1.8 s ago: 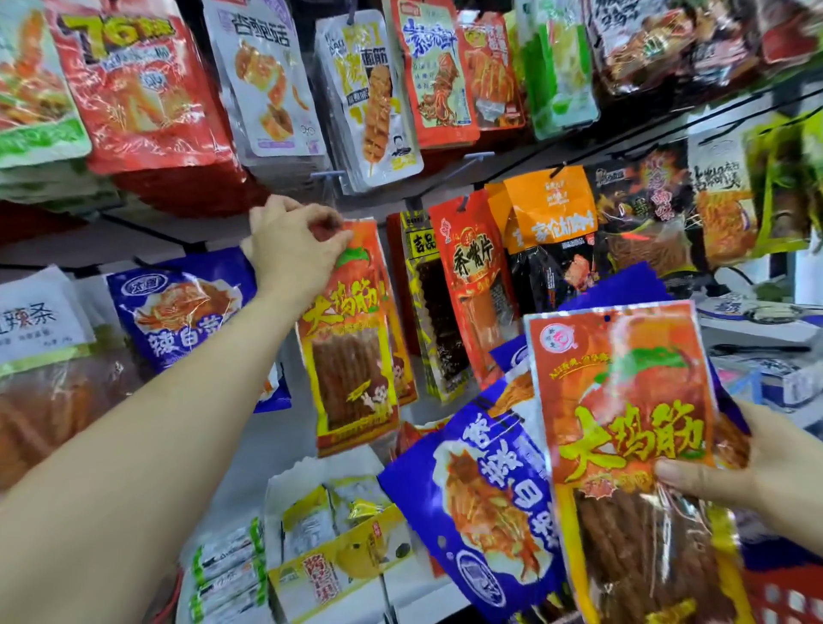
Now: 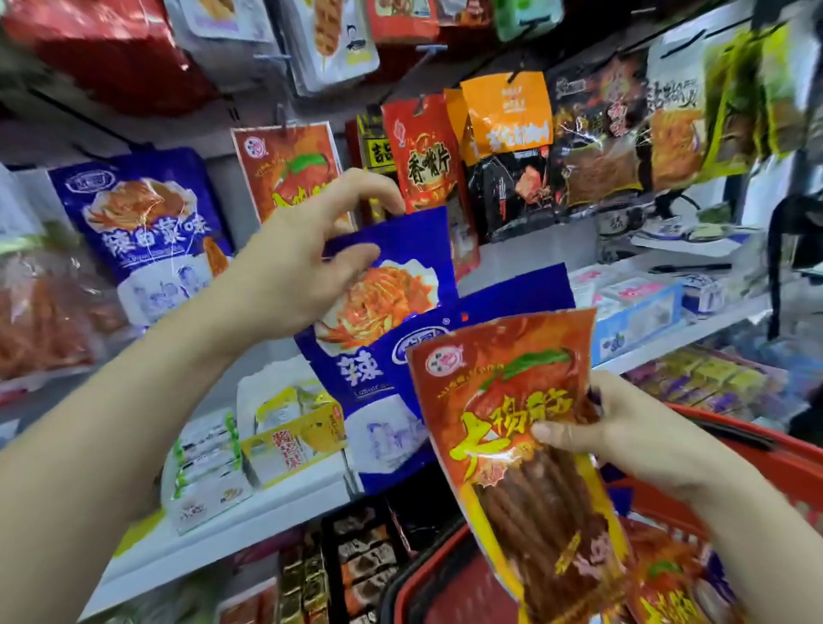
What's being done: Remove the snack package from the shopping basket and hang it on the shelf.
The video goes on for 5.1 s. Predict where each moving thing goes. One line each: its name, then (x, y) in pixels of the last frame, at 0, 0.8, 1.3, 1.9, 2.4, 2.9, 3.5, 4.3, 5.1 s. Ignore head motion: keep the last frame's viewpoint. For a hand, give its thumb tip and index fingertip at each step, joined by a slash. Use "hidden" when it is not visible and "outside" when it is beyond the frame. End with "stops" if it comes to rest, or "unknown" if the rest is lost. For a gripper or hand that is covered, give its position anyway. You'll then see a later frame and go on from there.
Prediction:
orange and yellow snack packet: (527, 463) (624, 382) (375, 372) (187, 316) (167, 286) (191, 284) (188, 291) (312, 227) (301, 215)
blue and white snack packet: (377, 345) (374, 377) (211, 341) hidden hidden hidden hidden hidden hidden
blue and white snack packet: (482, 315) (463, 371) (276, 366) (90, 286) (77, 261) (94, 260) (82, 257) (162, 242) (197, 265)
left hand: (383, 248)/(407, 225) (418, 293)/(463, 283) (261, 269)/(291, 236) (90, 177)/(95, 176) (56, 138)/(76, 125) (68, 129)/(90, 126) (76, 125)/(69, 132) (71, 126)/(87, 125) (186, 138)/(236, 70)
right hand: (524, 428)/(522, 419) (629, 337)/(621, 360) (369, 328)/(355, 327) (167, 248)/(163, 241) (153, 220)/(140, 216) (164, 212)/(163, 203) (160, 220)/(150, 213) (288, 94)/(303, 126) (273, 119)/(284, 120)

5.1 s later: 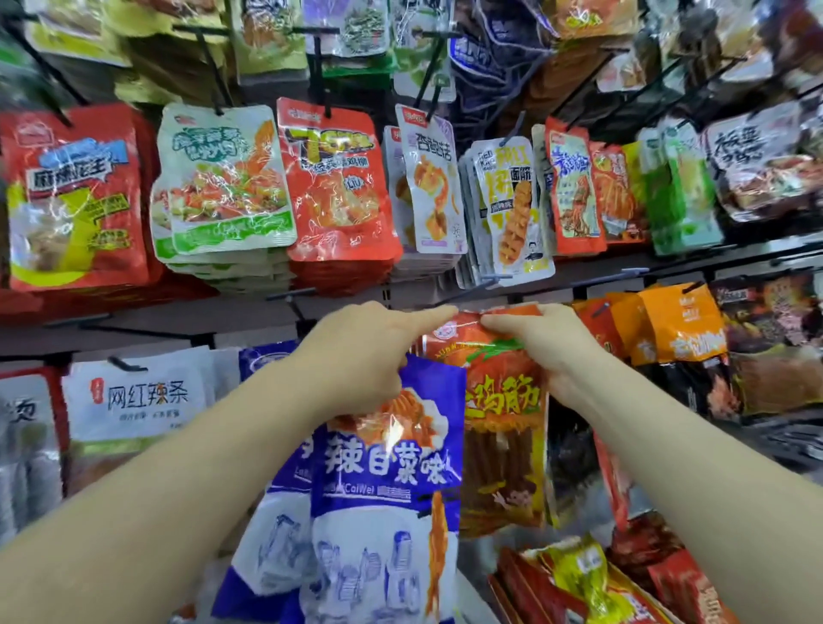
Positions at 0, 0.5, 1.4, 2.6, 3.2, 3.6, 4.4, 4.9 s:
orange and yellow snack packet: (499, 425) (526, 425) hidden (484, 434) stops
blue and white snack packet: hidden hidden hidden (309, 473) (276, 456) (293, 475) (285, 494) hidden
blue and white snack packet: (388, 482) (429, 454) (427, 474) (425, 449) (391, 459) (397, 463) (359, 434) (329, 448)
left hand: (400, 341)/(466, 286) (425, 327)/(469, 294) (386, 334)/(419, 318) (302, 340)/(298, 337) (296, 330)/(294, 328) (295, 340)/(297, 344) (318, 355)/(310, 325) (304, 331)/(305, 337)
right hand: (474, 322)/(483, 323) (477, 318)/(485, 319) (421, 373)/(413, 365) (325, 347)/(342, 349) (329, 347)/(340, 351) (334, 341)/(346, 347) (342, 305)/(347, 337) (310, 333)/(321, 333)

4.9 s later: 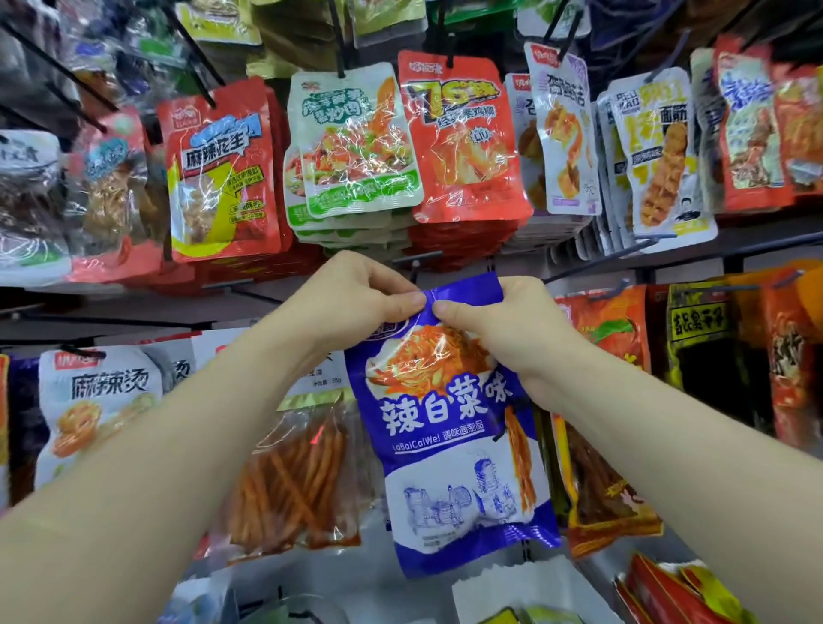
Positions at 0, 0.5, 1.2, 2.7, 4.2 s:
blue and white snack packet: (453, 425) (442, 429) (431, 422) hidden hidden
left hand: (426, 300)/(427, 307) (400, 335)/(395, 298) (456, 435)/(438, 336) unknown
right hand: (431, 303)/(440, 304) (446, 337)/(472, 309) (462, 345)/(480, 315) unknown

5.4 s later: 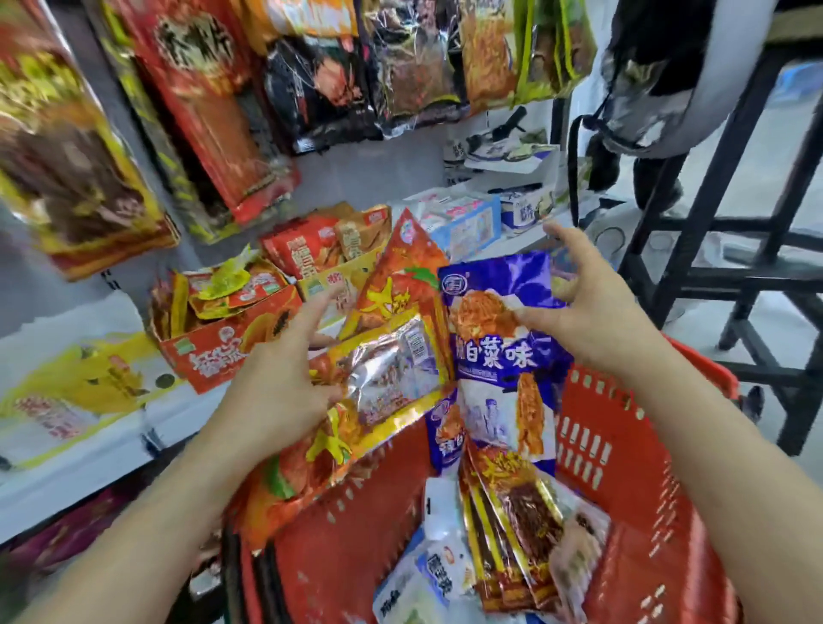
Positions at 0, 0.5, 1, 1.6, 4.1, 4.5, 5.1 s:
blue and white snack packet: (504, 360) (444, 380) (377, 442) (420, 419) hidden (27, 175) (88, 148)
orange and yellow snack packet: (401, 289) (345, 283) (347, 296) (356, 283) outside outside outside
orange and yellow snack packet: (345, 418) (308, 466) (233, 473) (284, 471) outside outside outside
left hand: (351, 392)/(359, 286) (372, 373)/(360, 323) (339, 369)/(336, 372) (363, 346)/(362, 351) outside outside outside
right hand: (514, 309)/(527, 241) (437, 303)/(444, 281) (473, 301)/(462, 293) (395, 332)/(403, 325) unknown

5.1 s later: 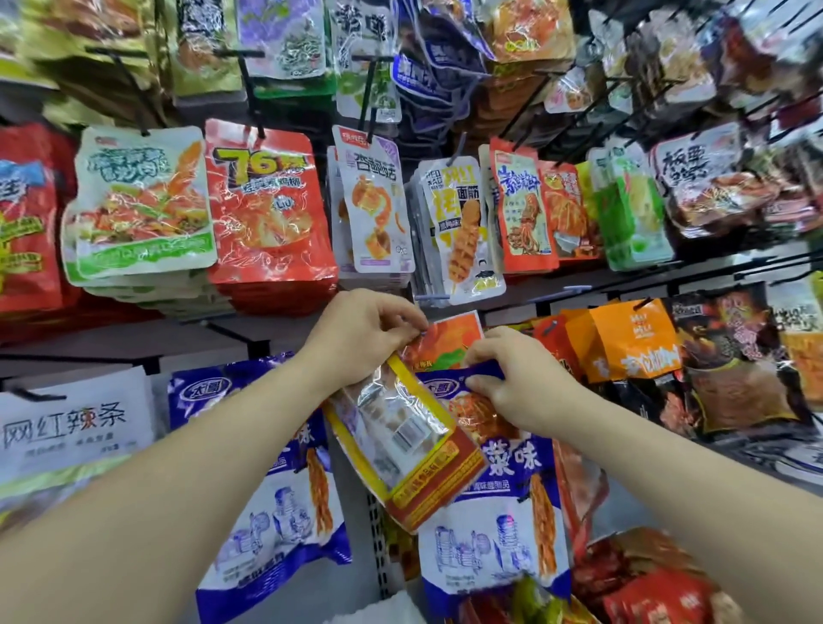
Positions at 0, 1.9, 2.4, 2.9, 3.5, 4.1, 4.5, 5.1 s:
blue and white snack packet: (491, 495) (557, 614) (534, 558) (447, 505) (462, 499) (479, 506) (490, 492) (359, 595)
orange and yellow snack packet: (444, 345) (420, 468) hidden hidden hidden hidden hidden hidden
orange and yellow snack packet: (401, 437) (366, 492) (420, 453) (397, 407) (391, 415) (391, 424) (396, 442) (396, 475)
left hand: (420, 330)/(429, 328) (369, 350)/(375, 365) (411, 357)/(410, 365) (425, 329)/(420, 339) (432, 331)/(417, 336) (414, 328)/(420, 331) (389, 359)/(399, 352) (319, 415)/(328, 398)
right hand: (464, 378)/(459, 371) (526, 486)/(523, 493) (504, 469)/(501, 446) (466, 402)/(464, 401) (472, 392)/(469, 391) (468, 388)/(471, 386) (473, 387)/(479, 382) (402, 447)/(399, 455)

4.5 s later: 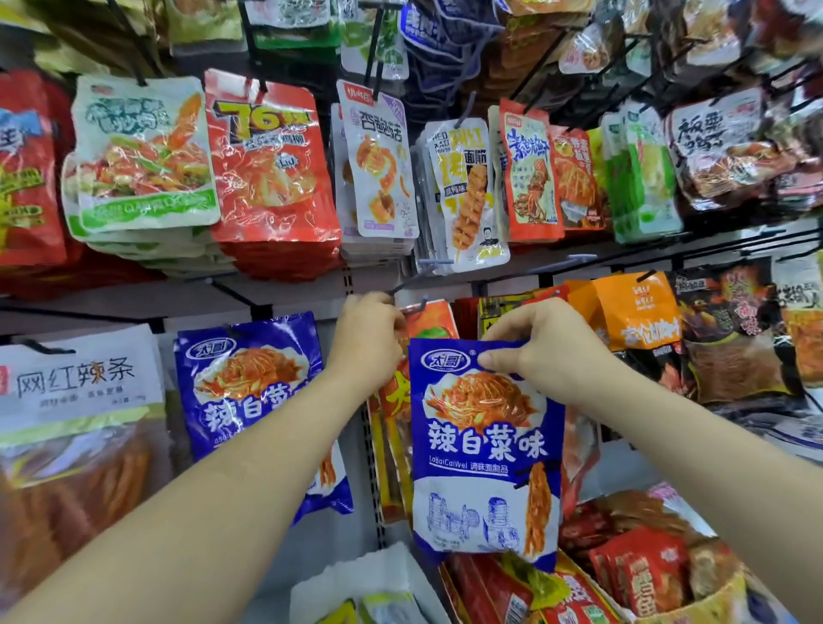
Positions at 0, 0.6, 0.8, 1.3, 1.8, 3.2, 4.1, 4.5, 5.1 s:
blue and white snack packet: (486, 450) (361, 536) (239, 543) outside (139, 538) outside (248, 440) (246, 442) (245, 434)
blue and white snack packet: hidden hidden (368, 476) (244, 430) (280, 417) (248, 423) hidden hidden hidden
orange and yellow snack packet: (396, 405) (388, 432) stops
left hand: (391, 324)/(401, 318) (323, 372)/(332, 356) (190, 404)/(216, 384) (65, 328)/(93, 335) (231, 377)/(234, 310) (255, 470)/(235, 371) (226, 307)/(224, 312) (230, 303)/(232, 318) (284, 529)/(206, 430)
right hand: (474, 351)/(480, 346) (404, 402)/(401, 412) (352, 396)/(348, 416) (267, 295)/(295, 343) (277, 312)/(288, 346) (274, 454)/(343, 392) (243, 328)/(252, 331) (250, 335)/(262, 341) (237, 451)/(293, 376)

